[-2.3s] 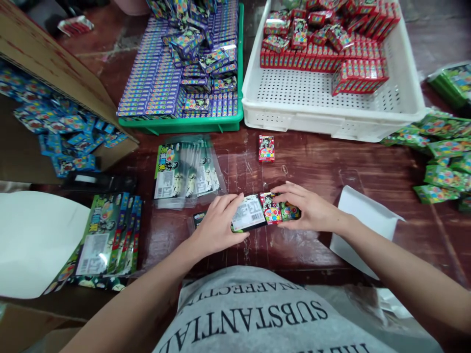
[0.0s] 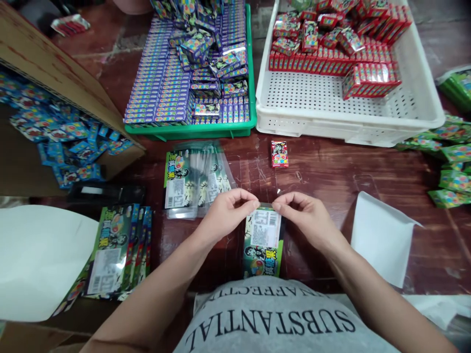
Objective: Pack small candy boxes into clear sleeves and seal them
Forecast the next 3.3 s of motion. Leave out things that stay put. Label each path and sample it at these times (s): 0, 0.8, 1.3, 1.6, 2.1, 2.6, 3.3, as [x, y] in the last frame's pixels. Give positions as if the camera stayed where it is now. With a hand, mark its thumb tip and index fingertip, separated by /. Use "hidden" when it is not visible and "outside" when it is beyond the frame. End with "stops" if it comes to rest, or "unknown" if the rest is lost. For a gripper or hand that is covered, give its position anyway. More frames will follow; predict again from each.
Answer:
clear sleeve with green printed card: [263, 244] [316, 253] [323, 246] stops
white sticker label sheet: [382, 238] [381, 233] [456, 210] [453, 204] [412, 173] [386, 176] [367, 183]
left hand: [259, 203]/[258, 204] [349, 231]/[353, 232] [447, 248]/[426, 176] [408, 164]/[390, 120] [376, 144]/[362, 146] [365, 137]/[346, 150] [351, 179]/[357, 173]
right hand: [276, 206]/[276, 206] [384, 210]/[389, 203] [466, 196]/[446, 172] [439, 184]/[450, 151] [411, 158]/[402, 161] [393, 154]/[382, 161] [379, 168]/[377, 166]

